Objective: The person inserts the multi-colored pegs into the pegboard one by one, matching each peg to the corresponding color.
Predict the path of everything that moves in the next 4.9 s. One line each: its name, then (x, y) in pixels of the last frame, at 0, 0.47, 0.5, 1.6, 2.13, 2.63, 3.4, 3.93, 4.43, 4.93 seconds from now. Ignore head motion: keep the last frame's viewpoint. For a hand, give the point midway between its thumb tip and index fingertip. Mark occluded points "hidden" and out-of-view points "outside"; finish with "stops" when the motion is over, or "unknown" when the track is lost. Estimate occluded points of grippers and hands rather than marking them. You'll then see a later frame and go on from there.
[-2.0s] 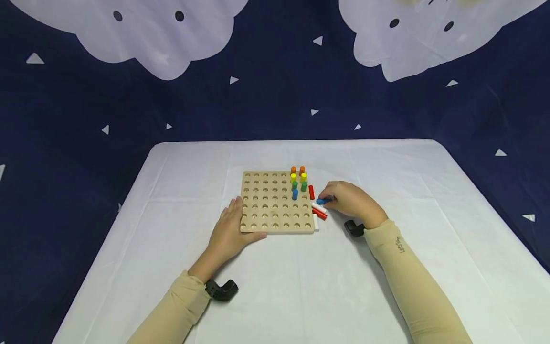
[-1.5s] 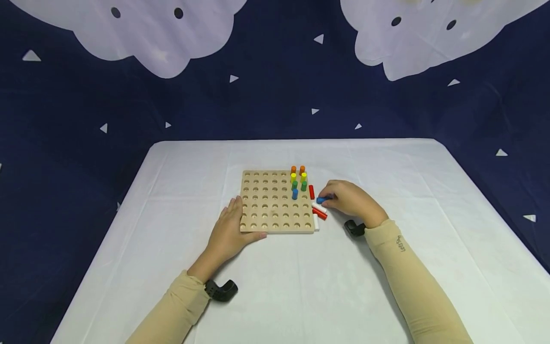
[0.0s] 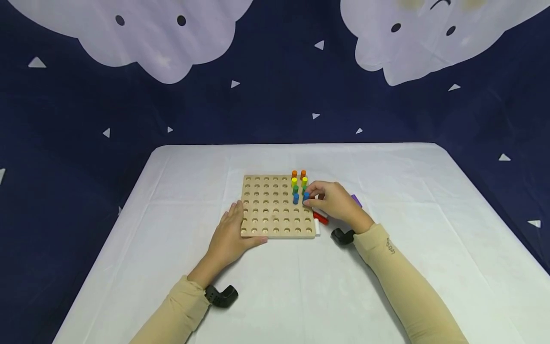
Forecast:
white peg: (320, 211) (320, 211) (320, 211) (320, 211) (320, 211) (320, 210) (322, 206) (316, 197) (306, 200) (298, 205)
right hand: (306, 200) (306, 199) (306, 199) (308, 200) (321, 211) (323, 213) (324, 209) (316, 202) (305, 204) (297, 210)

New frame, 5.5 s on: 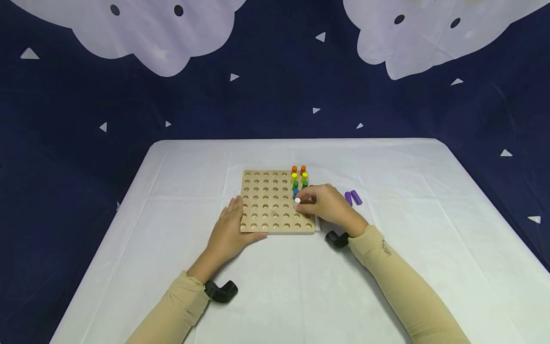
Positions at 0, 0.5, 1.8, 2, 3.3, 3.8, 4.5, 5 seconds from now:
white peg: (317, 224) (317, 224) (320, 220) (322, 221) (312, 197) (308, 198) stops
right hand: (296, 206) (309, 207) (327, 227) (325, 225) (311, 203) stops

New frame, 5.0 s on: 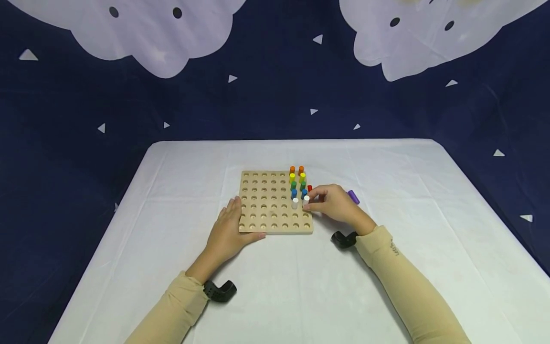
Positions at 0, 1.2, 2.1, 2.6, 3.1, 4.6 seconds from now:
red peg: hidden (321, 209) (318, 201) (316, 196) (310, 199) (295, 212)
right hand: (306, 206) (319, 213) (318, 207) (315, 202) (308, 205) (294, 217)

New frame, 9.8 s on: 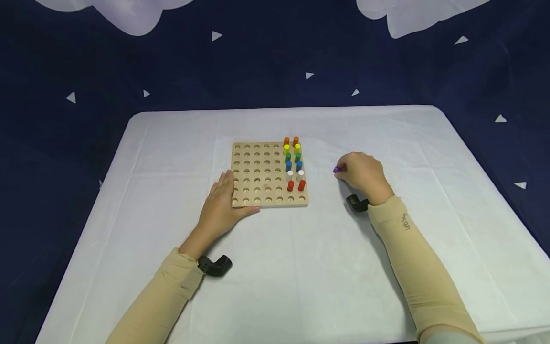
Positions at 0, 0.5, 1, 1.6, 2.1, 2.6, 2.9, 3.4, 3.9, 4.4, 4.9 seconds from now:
purple peg: (337, 170) (331, 167) (319, 171) (296, 192) (293, 196) (293, 200) stops
purple peg: (353, 171) (353, 171) (353, 171) (353, 171) (353, 171) (353, 171) (353, 171) (353, 171) (350, 168) (345, 166) (332, 168)
right hand: (338, 173) (331, 171) (318, 177) (297, 199) (293, 202) (294, 207) (291, 205) (302, 188) (351, 172) (345, 171) (329, 173)

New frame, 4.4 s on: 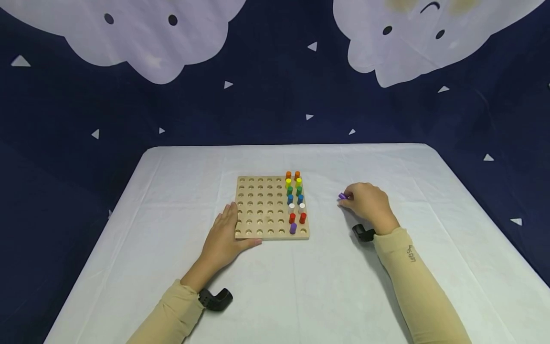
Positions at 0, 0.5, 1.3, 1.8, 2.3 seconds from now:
purple peg: (343, 196) (329, 198) (307, 221) (304, 227) (305, 228)
right hand: (343, 201) (327, 203) (305, 229) (303, 235) (305, 235)

